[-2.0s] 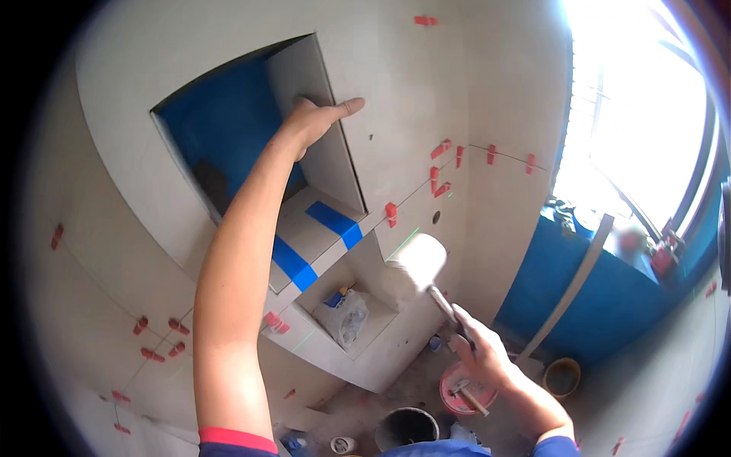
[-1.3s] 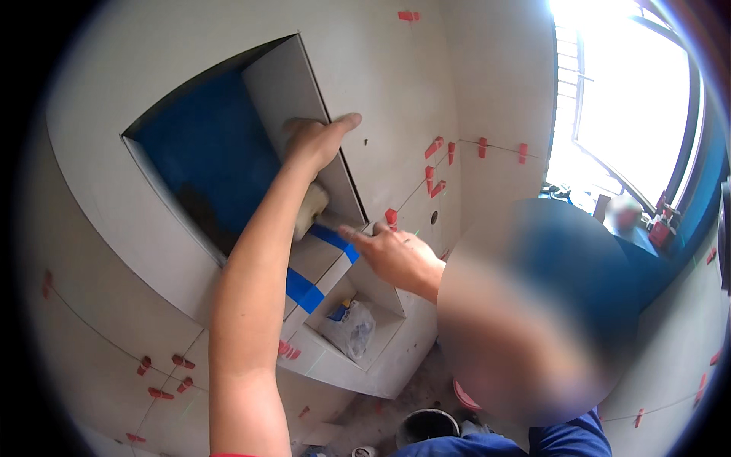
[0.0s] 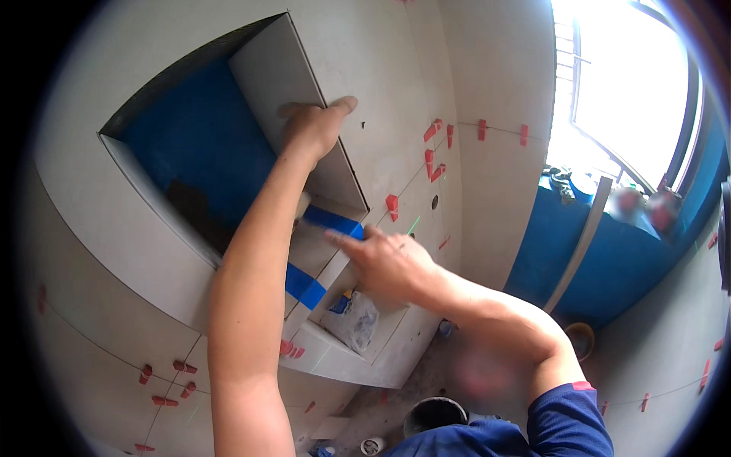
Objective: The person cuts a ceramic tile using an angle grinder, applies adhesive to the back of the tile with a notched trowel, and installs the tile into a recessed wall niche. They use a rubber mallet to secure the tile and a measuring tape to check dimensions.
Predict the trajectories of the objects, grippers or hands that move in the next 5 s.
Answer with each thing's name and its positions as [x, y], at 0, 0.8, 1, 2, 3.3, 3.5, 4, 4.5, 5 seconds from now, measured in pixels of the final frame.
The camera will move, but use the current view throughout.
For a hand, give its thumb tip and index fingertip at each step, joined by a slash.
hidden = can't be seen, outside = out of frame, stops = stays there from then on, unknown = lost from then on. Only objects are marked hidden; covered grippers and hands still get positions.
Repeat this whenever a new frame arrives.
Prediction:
white rubber mallet: [311, 223] [320, 205] [301, 234] [305, 237] [362, 180] [288, 173] [261, 172] [260, 182] [281, 194]
left hand: [351, 104]/[292, 114] [349, 104]/[293, 112] [348, 105]/[289, 112] [349, 105]/[300, 108] [367, 175]/[342, 163] [368, 173]/[357, 170] [358, 177]/[348, 164] [360, 179]/[352, 171] [367, 181]/[364, 180]
right hand: [367, 262]/[335, 230] [362, 254]/[333, 223] [361, 259]/[327, 231] [357, 267]/[335, 241] [434, 234]/[401, 194] [366, 200]/[323, 168] [324, 188]/[286, 164] [332, 190]/[288, 171] [348, 193]/[325, 183]

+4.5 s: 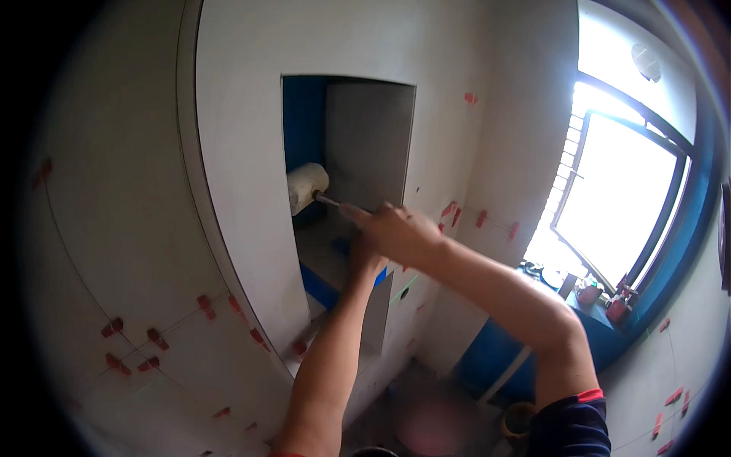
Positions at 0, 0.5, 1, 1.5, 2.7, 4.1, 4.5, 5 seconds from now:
white rubber mallet: [324, 199] [335, 216] [356, 188] [357, 206] [363, 203] [376, 174] [370, 202] [382, 197]
left hand: [391, 228]/[384, 220] [395, 232]/[390, 230] [387, 218]/[379, 231] [400, 270]/[392, 244] [406, 240]/[374, 218] [400, 246]/[376, 224] [395, 271]/[382, 245] [392, 272]/[387, 247]
right hand: [381, 228]/[353, 200] [393, 236]/[376, 222] [405, 219]/[376, 191] [412, 227]/[380, 206] [435, 222]/[399, 204] [425, 199]/[401, 180] [420, 220]/[385, 204] [414, 214]/[391, 198]

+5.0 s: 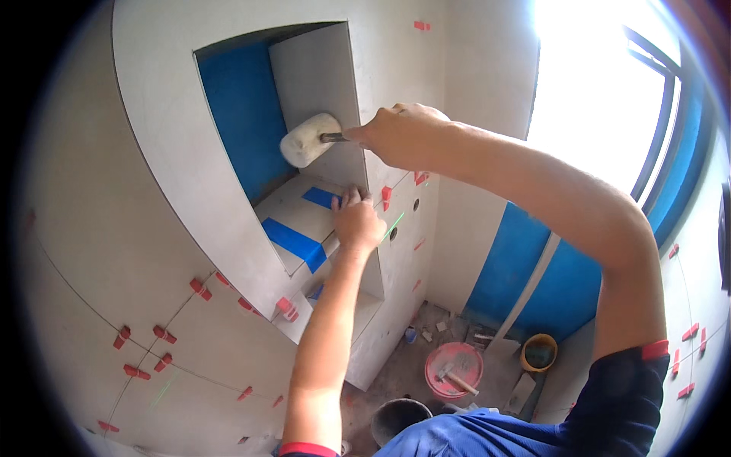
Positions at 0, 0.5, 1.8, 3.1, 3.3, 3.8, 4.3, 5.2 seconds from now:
white rubber mallet: [333, 137] [303, 142] [479, 318] [454, 333] [459, 263] [364, 179] [366, 175] [344, 176]
left hand: [371, 213]/[362, 190] [381, 190]/[345, 163] [384, 199]/[354, 171] [345, 242]/[331, 214] [350, 234]/[337, 208] [347, 233]/[336, 205] [350, 235]/[337, 207] [354, 237]/[338, 208]
right hand: [370, 146]/[344, 136] [372, 158]/[327, 145] [478, 340]/[486, 339] [471, 342]/[467, 347] [486, 289]/[467, 276] [381, 190]/[361, 183] [391, 180]/[372, 177] [363, 178]/[345, 179]

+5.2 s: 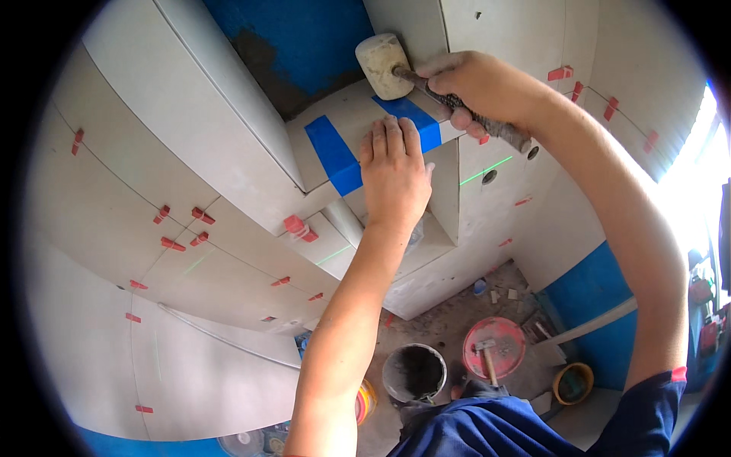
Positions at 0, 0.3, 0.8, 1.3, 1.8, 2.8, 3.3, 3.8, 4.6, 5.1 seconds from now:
white rubber mallet: [416, 80] [415, 81] [422, 72] [442, 77] [517, 356] [501, 350] [499, 362] [492, 362] stops
white measuring tape strip: [234, 346] [234, 346] [234, 346] [234, 346] [234, 346] [234, 346] [234, 346] [234, 346] [252, 335] [229, 377]
left hand: [427, 164]/[409, 121] [426, 163]/[407, 122] [424, 163]/[406, 121] [424, 164]/[407, 121] [449, 155]/[425, 114] outside [351, 450]/[349, 452] [341, 428]/[339, 430] [230, 305]/[221, 310] [141, 340]/[155, 347]
right hand: [441, 88]/[421, 85] [442, 101]/[425, 96] [454, 84]/[435, 79] [500, 109]/[474, 98] [513, 377]/[514, 374] [494, 354]/[499, 348] [488, 368]/[493, 368] [482, 359]/[485, 357] [423, 356]/[428, 353] [311, 369]/[315, 338]

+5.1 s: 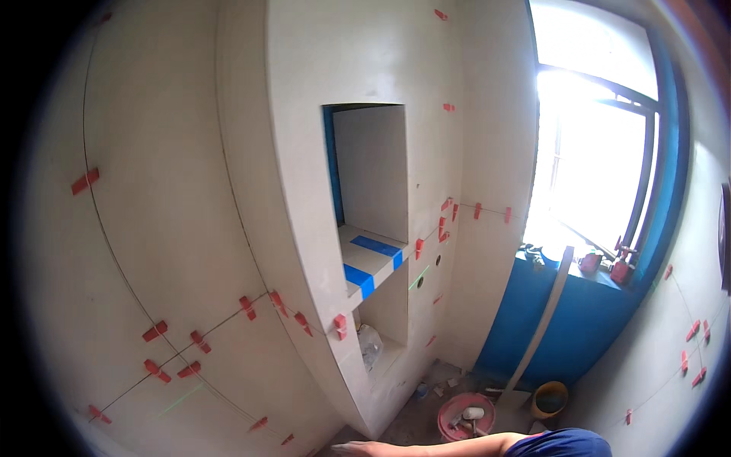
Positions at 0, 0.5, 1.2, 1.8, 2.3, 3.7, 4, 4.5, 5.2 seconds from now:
white measuring tape strip: outside outside [480, 389] [411, 118] [390, 174] [387, 145] [387, 147] [391, 151] [384, 173]
right hand: outside/[334, 445] outside [594, 362]/[590, 375] [568, 333]/[570, 344] [549, 337]/[550, 347] [540, 326]/[527, 331] [539, 325]/[526, 330] [540, 329]/[524, 333] [526, 337]/[515, 337]

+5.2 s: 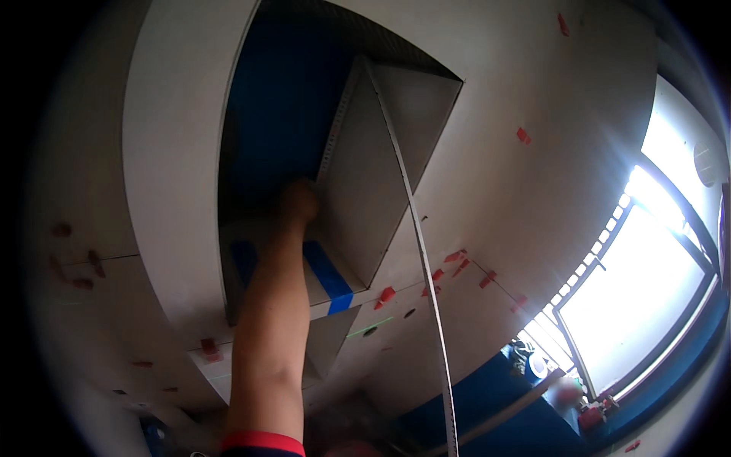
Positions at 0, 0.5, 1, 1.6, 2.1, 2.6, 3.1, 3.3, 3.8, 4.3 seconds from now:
white measuring tape strip: [403, 177] [393, 170] [350, 185] [309, 290] [288, 294] [283, 301] [284, 269] [288, 276] [290, 263] [497, 191]
left hand: [307, 192]/[306, 187] [308, 193]/[306, 194] [256, 196]/[254, 173] [212, 180]/[205, 180] [209, 173]/[204, 176] [211, 171]/[206, 174] [207, 179]/[202, 182] [209, 176]/[204, 178] [213, 174]/[206, 177] [272, 298]/[270, 290]
right hand: outside outside outside/[454, 451] [461, 451]/[453, 428] [462, 447]/[456, 424] [465, 449]/[456, 428] [482, 433]/[470, 412] [488, 426]/[480, 402] [480, 428]/[467, 410] [473, 446]/[466, 447]

